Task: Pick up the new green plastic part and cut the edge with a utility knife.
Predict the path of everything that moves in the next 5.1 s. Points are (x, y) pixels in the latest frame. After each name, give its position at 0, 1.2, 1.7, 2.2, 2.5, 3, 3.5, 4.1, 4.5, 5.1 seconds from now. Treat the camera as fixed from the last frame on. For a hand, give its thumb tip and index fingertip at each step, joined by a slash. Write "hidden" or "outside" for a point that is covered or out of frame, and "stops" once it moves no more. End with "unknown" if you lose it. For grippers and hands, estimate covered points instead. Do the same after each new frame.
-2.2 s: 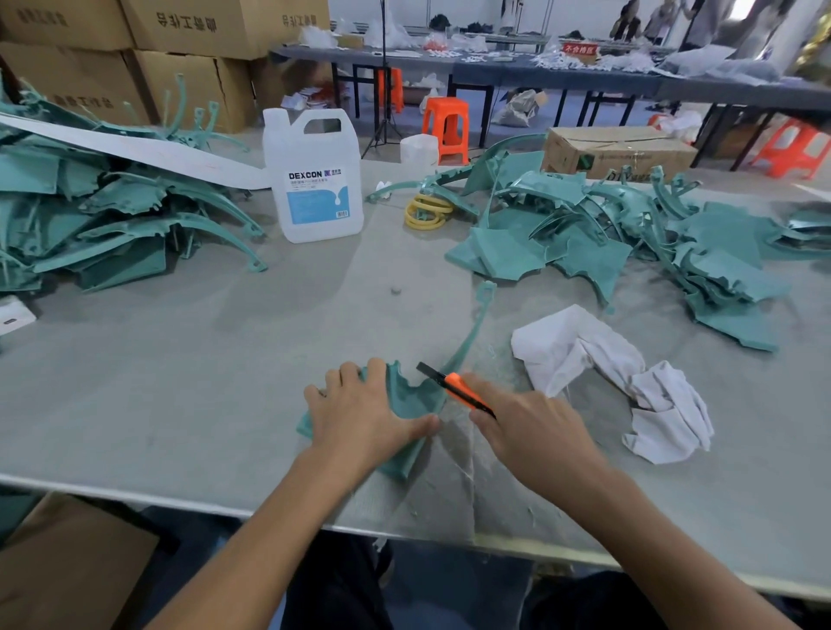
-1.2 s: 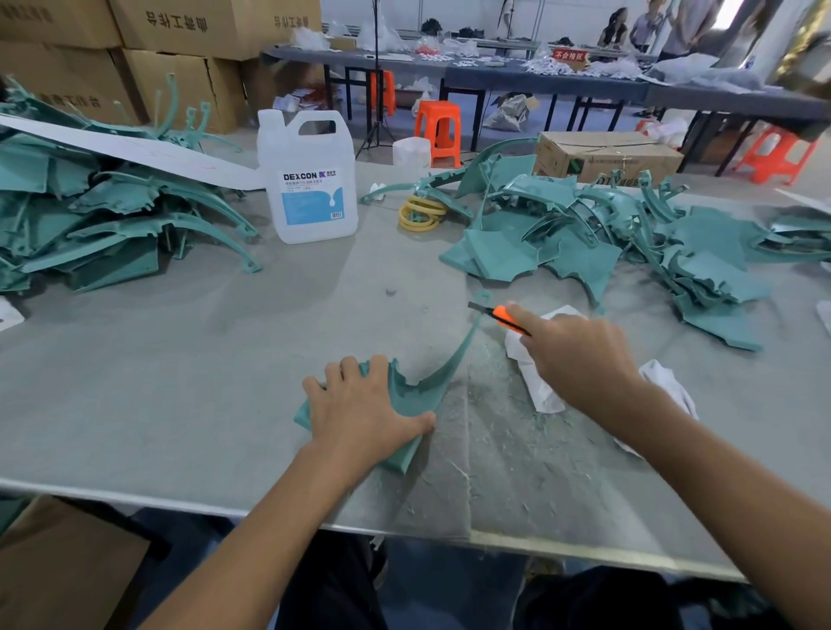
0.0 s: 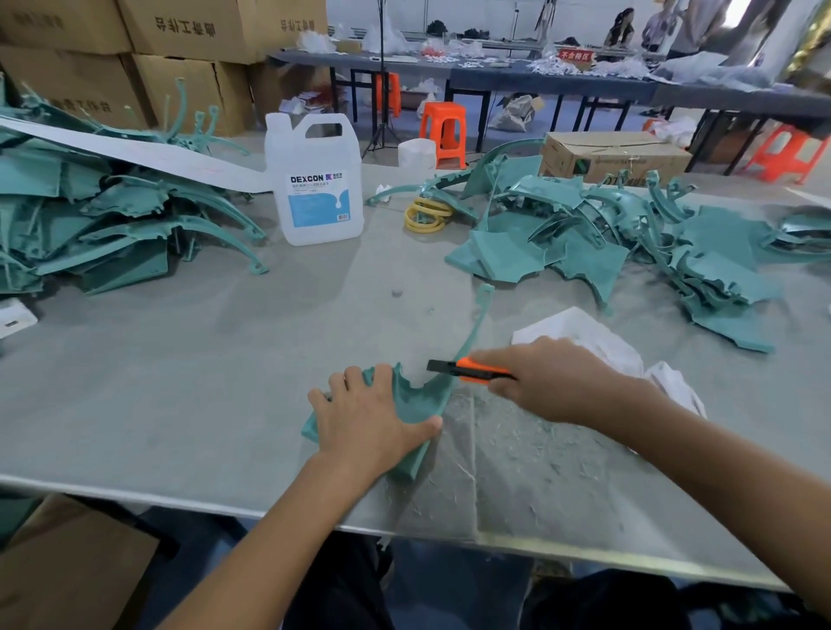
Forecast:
orange utility knife: (475, 370) (476, 398) (478, 397) (475, 396) (471, 396) (468, 401) (473, 404) (468, 395) (461, 393) (468, 392)
green plastic part: (410, 409) (437, 420) (439, 420) (442, 424) (452, 430) (448, 431) (450, 433) (457, 425) (457, 428) (462, 431)
left hand: (440, 414)/(381, 376) (437, 437)/(392, 391) (436, 437)/(391, 389) (447, 451)/(403, 390) (479, 465)/(421, 405) (477, 462)/(421, 394) (479, 460)/(421, 402) (478, 466)/(439, 440) stops
right hand: (487, 371)/(463, 358) (490, 418)/(475, 369) (488, 422)/(477, 372) (489, 418)/(480, 370) (482, 423)/(473, 370) (480, 425)/(473, 375) (482, 426)/(474, 378) (484, 416)/(465, 369) (476, 420)/(456, 375) (490, 411)/(470, 367)

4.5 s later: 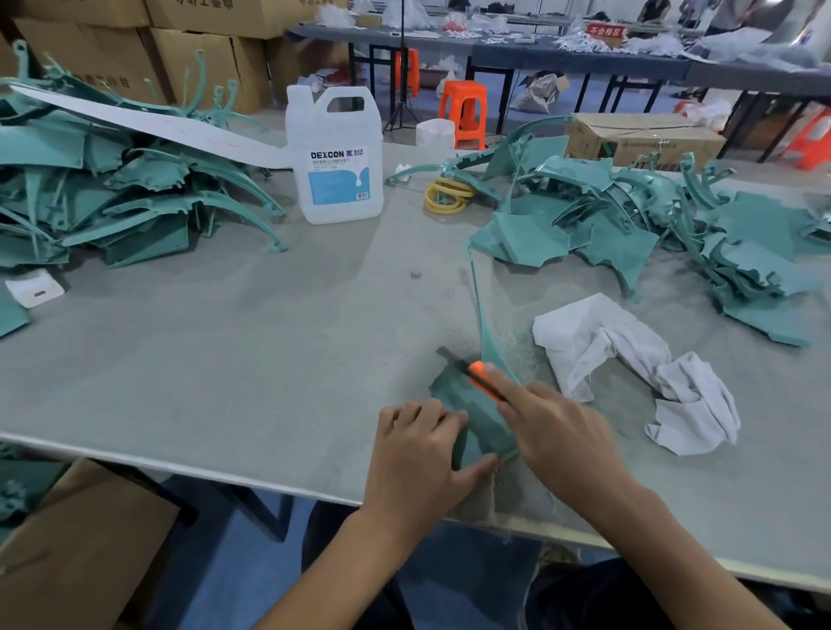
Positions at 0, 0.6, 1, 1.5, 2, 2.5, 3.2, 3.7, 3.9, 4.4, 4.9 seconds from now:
orange utility knife: (482, 377) (489, 376) (480, 383) (467, 394) (470, 396) (556, 404) (572, 426) (494, 388) (505, 388) (498, 363) (527, 327)
green plastic part: (476, 412) (482, 414) (476, 414) (475, 413) (474, 414) (473, 399) (452, 325) (453, 349) (453, 351) (445, 350) (469, 326)
left hand: (497, 450)/(459, 421) (497, 452)/(460, 420) (497, 450)/(458, 418) (498, 449)/(461, 421) (496, 449)/(461, 422) (466, 430)/(412, 410) (424, 336)/(409, 349) (436, 374)/(431, 359) (435, 376)/(427, 356) (429, 364)/(426, 371) (451, 337)/(449, 337)
right hand: (497, 404)/(478, 358) (511, 395)/(492, 351) (499, 406)/(479, 359) (490, 424)/(465, 376) (493, 420)/(468, 372) (565, 440)/(560, 383) (571, 469)/(575, 405) (499, 426)/(492, 371) (515, 419)/(514, 362) (518, 389)/(511, 340) (539, 351)/(530, 312)

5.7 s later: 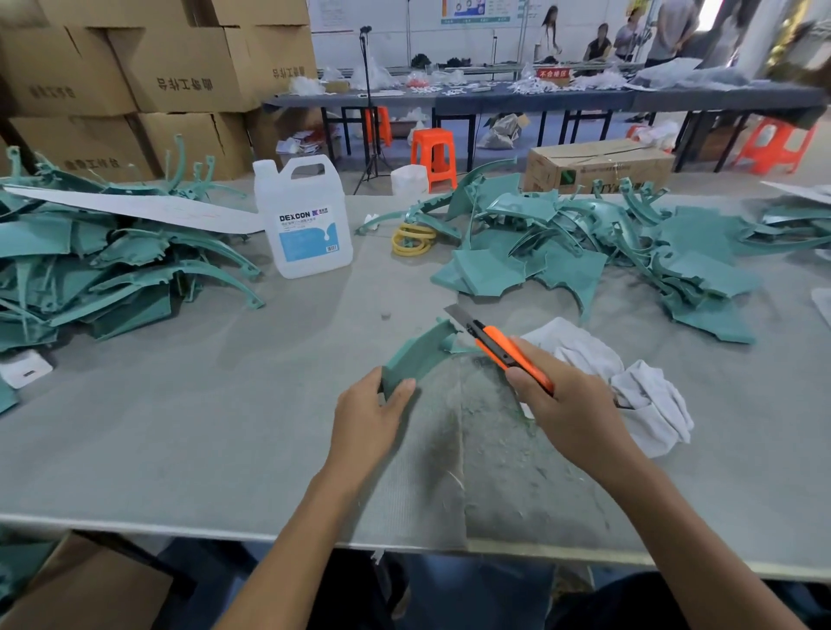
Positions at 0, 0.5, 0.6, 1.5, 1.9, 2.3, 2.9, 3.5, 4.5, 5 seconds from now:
orange utility knife: (501, 349) (463, 339) (462, 336) (445, 326) (449, 323) (488, 308) (469, 320) (452, 367) (445, 370) (470, 314)
green plastic part: (418, 356) (413, 308) (414, 306) (407, 338) (408, 337) (403, 335) (435, 392) (404, 341) (404, 355) (403, 356)
left hand: (410, 377)/(403, 376) (391, 323)/(396, 320) (392, 321)/(396, 320) (389, 360)/(396, 369) (389, 359)/(392, 369) (401, 357)/(396, 377) (438, 377)/(424, 343) (403, 322)/(393, 326) (390, 349)/(385, 325) (394, 347)/(386, 320)
right hand: (514, 368)/(500, 339) (481, 358)/(471, 320) (480, 359)/(472, 320) (455, 337)/(441, 308) (459, 333)/(442, 309) (459, 337)/(482, 344) (458, 369)/(463, 341) (459, 381)/(457, 370) (450, 380)/(433, 374) (471, 336)/(471, 326)

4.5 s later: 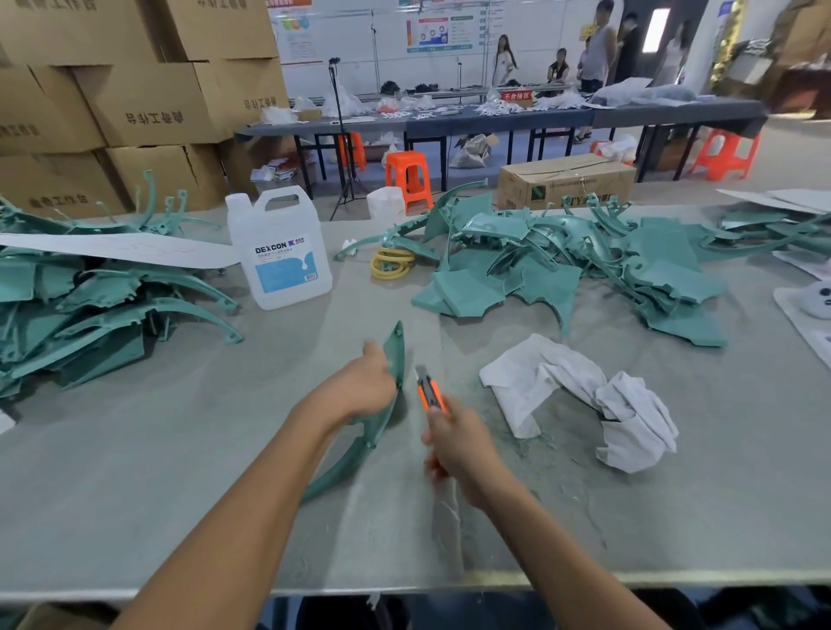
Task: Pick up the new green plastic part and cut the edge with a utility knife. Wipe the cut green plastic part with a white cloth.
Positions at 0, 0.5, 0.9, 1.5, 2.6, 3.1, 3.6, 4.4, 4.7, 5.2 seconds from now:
orange utility knife: (431, 395) (452, 338) (508, 431) stops
green plastic part: (388, 383) (388, 384) (389, 386) (381, 384) (377, 362) (383, 377) (382, 451) (378, 381) (344, 342) (280, 317)
white cloth: (582, 383) (582, 383) (549, 376) (536, 369) (412, 383) (423, 463) (337, 356) (420, 307) (356, 393) (372, 481)
left hand: (374, 378)/(367, 353) (378, 376)/(368, 348) (379, 375)/(373, 343) (392, 390)/(389, 379) (405, 370)/(403, 320) (358, 368)/(381, 358) (326, 340)/(402, 335) (346, 352)/(388, 337) (328, 331)/(387, 336) (244, 299)/(280, 287)
right hand: (436, 406)/(420, 400) (454, 361)/(453, 351) (574, 404)/(596, 383) (556, 374)/(553, 368) (458, 324)/(398, 332) (422, 365)/(414, 413) (368, 400)/(338, 337) (430, 329)/(402, 311) (372, 434)/(333, 406) (421, 506)/(348, 486)

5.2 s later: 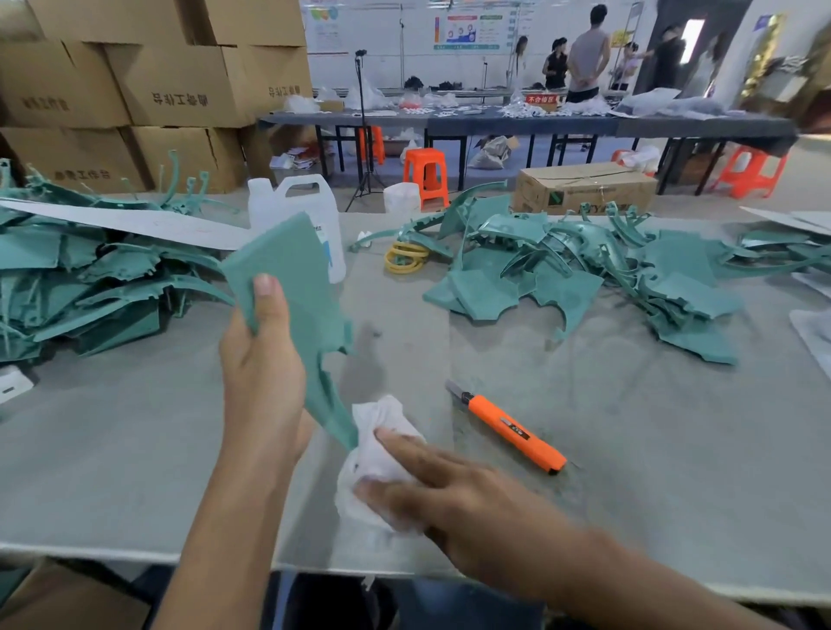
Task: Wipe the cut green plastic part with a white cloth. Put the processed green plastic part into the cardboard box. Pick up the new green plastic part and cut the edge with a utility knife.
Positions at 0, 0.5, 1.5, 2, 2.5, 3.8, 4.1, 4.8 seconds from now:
green plastic part: (299, 299) (341, 311) hidden hidden hidden hidden hidden hidden
white cloth: (380, 461) (444, 422) hidden hidden hidden (630, 411) (625, 408) (636, 402)
green plastic part: hidden hidden hidden hidden hidden hidden (356, 428) (309, 432)
tangled green plastic parts: hidden hidden hidden hidden hidden hidden (520, 333) (499, 333)
left hand: (266, 278)/(301, 269) (297, 298)/(315, 283) unknown
right hand: (422, 494)/(353, 468) (452, 429)/(413, 412) unknown

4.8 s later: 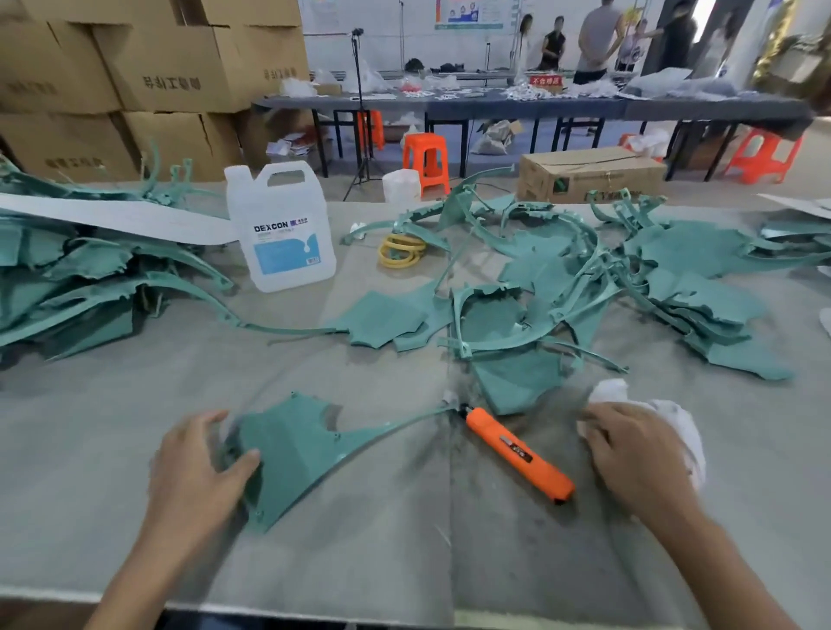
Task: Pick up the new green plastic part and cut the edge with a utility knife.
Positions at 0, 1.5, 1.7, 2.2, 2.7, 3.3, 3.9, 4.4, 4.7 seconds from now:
orange utility knife: (513, 451) (414, 479) (404, 489) (441, 399) (463, 407) (505, 450) (495, 455) (495, 455) (490, 445)
white cloth: (656, 422) (633, 444) stops
green plastic part: (288, 451) (325, 445) (318, 465) (335, 468) (332, 470) (327, 472) stops
left hand: (264, 449)/(235, 420) (322, 471)/(312, 422) (316, 483)/(319, 431) (325, 498)/(322, 439) (319, 502)/(322, 440) (318, 501)/(324, 441) (319, 500)/(318, 435) (320, 502)/(327, 442) (321, 497)/(328, 440)
right hand: (596, 427)/(582, 428) (431, 512)/(418, 479) (419, 519)/(407, 476) (443, 406)/(460, 425) (467, 415)/(479, 433) (490, 393)/(490, 392) (463, 311)/(492, 302) (506, 383)/(508, 379) (486, 457)/(517, 459)

